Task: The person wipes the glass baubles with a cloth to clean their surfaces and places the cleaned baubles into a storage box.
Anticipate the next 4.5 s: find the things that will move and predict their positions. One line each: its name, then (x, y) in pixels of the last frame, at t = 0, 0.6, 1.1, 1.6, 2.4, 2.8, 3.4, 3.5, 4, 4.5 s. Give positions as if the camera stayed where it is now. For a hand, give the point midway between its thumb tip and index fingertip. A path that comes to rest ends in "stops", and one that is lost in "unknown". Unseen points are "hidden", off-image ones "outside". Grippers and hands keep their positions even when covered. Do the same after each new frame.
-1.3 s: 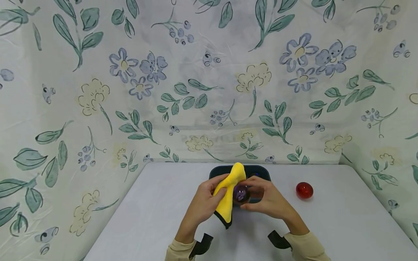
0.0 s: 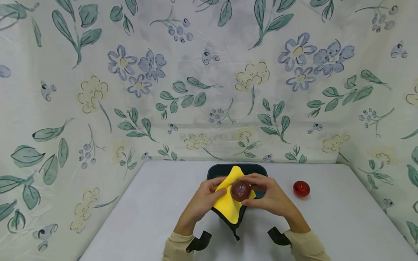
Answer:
yellow cleaning cloth: (229, 200) (225, 205) (203, 222) (193, 232) stops
purple glass bauble: (240, 191) (245, 185) (249, 178) (252, 174) (248, 169) (247, 172) (245, 179) (245, 180) (244, 183) (245, 186)
left hand: (218, 183) (207, 189) (182, 206) (169, 217) (167, 221) stops
right hand: (230, 189) (234, 186) (239, 181) (241, 175) (237, 169) (236, 172) (233, 177) (233, 178) (232, 182) (233, 186)

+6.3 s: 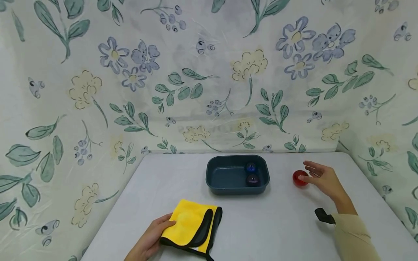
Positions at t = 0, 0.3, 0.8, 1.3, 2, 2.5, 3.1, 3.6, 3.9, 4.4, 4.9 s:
yellow cleaning cloth: (192, 227) (192, 226) (192, 227) (193, 227) (195, 217) (199, 205) (210, 184) (222, 179) (224, 179) (224, 177) (224, 182)
red glass bauble: (300, 178) (300, 178) (301, 178) (299, 180) (288, 174) (276, 171) (256, 170) (241, 173) (241, 174) (236, 177) (234, 179)
right hand: (289, 168) (290, 174) (289, 177) (287, 179) (277, 171) (266, 168) (247, 168) (232, 172) (231, 173) (226, 176) (225, 178)

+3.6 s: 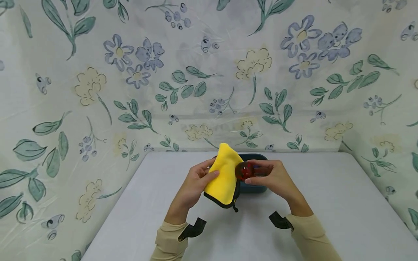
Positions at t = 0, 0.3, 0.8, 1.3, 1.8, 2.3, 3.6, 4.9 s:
yellow cleaning cloth: (225, 177) (227, 177) (227, 176) (227, 180) (232, 185) (232, 185) (228, 179) (229, 185)
red glass bauble: (244, 171) (245, 172) (240, 176) (238, 178) (241, 172) (242, 169) (241, 179) (239, 176)
left hand: (209, 164) (215, 165) (218, 166) (217, 167) (222, 174) (222, 174) (219, 168) (220, 172)
right hand: (235, 170) (234, 171) (229, 174) (228, 176) (232, 171) (234, 170) (228, 178) (229, 176)

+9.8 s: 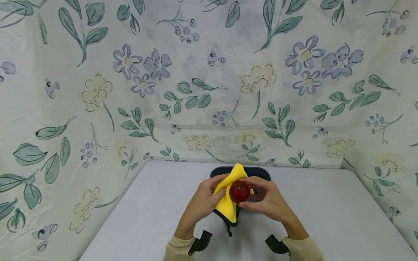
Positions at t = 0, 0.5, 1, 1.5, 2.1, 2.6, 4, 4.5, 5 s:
red glass bauble: (240, 192) (243, 185) (245, 183) (247, 185) (244, 190) (242, 194) (245, 184) stops
right hand: (228, 190) (233, 184) (236, 182) (235, 184) (231, 190) (228, 193) (235, 183) stops

